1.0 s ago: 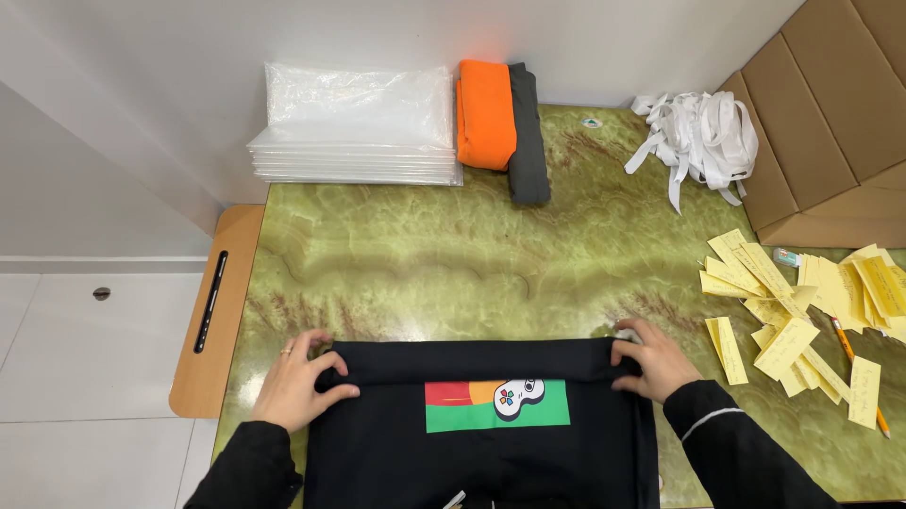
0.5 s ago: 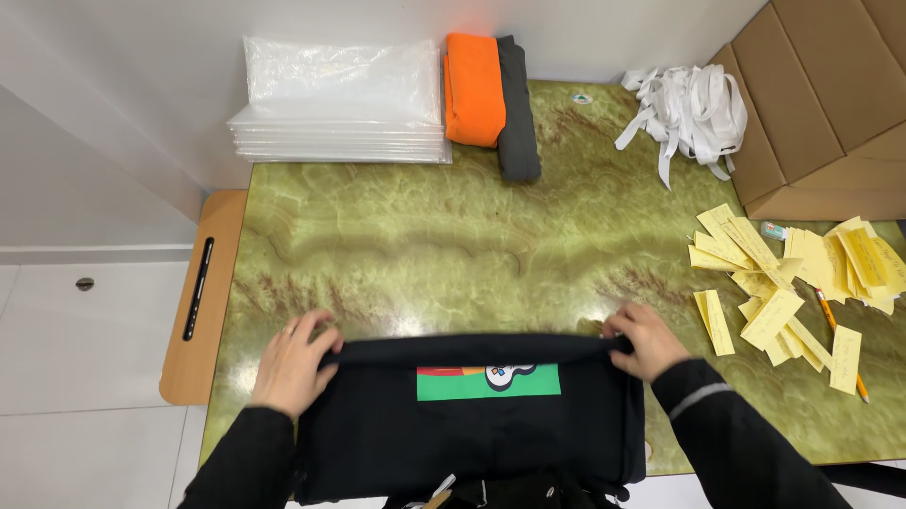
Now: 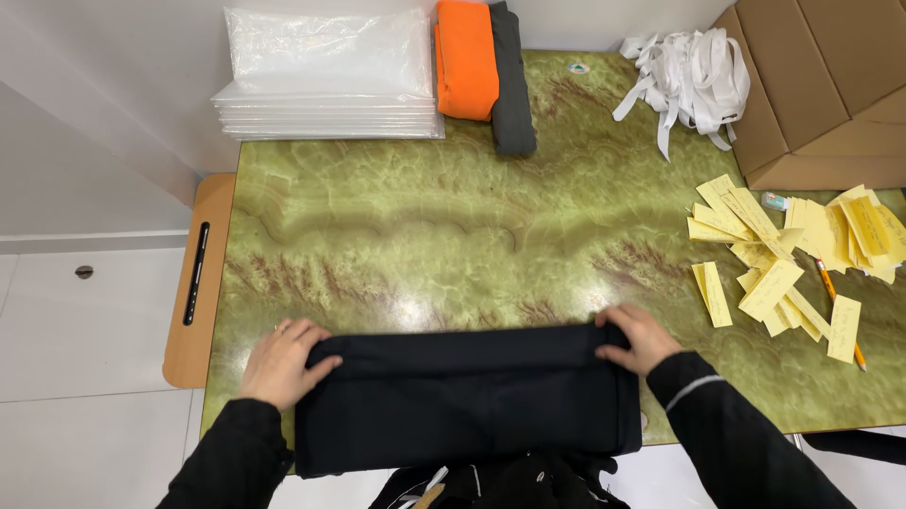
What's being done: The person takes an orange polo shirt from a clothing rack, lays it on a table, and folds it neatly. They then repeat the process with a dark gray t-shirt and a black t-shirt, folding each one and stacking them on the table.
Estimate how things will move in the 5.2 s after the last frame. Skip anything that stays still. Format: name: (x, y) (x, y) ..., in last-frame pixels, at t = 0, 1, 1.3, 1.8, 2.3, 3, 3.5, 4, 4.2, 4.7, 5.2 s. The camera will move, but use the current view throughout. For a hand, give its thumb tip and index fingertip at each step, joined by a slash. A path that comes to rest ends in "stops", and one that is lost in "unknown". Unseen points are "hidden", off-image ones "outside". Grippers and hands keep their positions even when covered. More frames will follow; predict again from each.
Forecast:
black t-shirt with game controller print: (467, 397) (480, 358) (476, 358) (480, 359) (480, 378) (482, 370) (479, 342) (480, 348) (482, 339) (490, 357) (496, 335)
left hand: (334, 362)/(327, 340) (412, 335)/(405, 291) (414, 337)/(404, 287) (354, 295)/(346, 265) (350, 353)/(336, 345) (368, 357)/(340, 359) (356, 334)/(345, 323) (374, 362)/(364, 332) (369, 364)/(357, 350) (396, 404)/(369, 373) (427, 345)/(420, 312)
right hand: (595, 352)/(595, 322) (653, 363)/(650, 346) (594, 319)/(610, 296) (577, 276)/(572, 248) (588, 341)/(600, 330) (596, 331)/(601, 322) (606, 303)/(599, 282) (594, 327)/(590, 275) (609, 316)/(597, 292) (581, 349)/(602, 330) (500, 345)/(484, 338)

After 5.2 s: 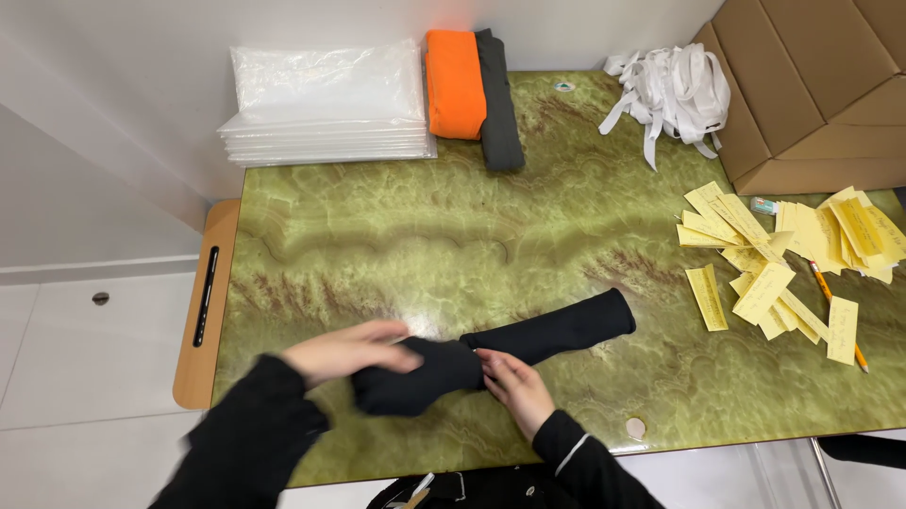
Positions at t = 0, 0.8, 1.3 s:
black t-shirt with game controller print: (488, 351) (579, 320) (559, 244)
left hand: (413, 363)/(411, 329) (542, 372)/(570, 322) (556, 316)/(570, 253)
right hand: (495, 360)/(479, 354) (613, 331)/(577, 345) (561, 229)/(577, 236)

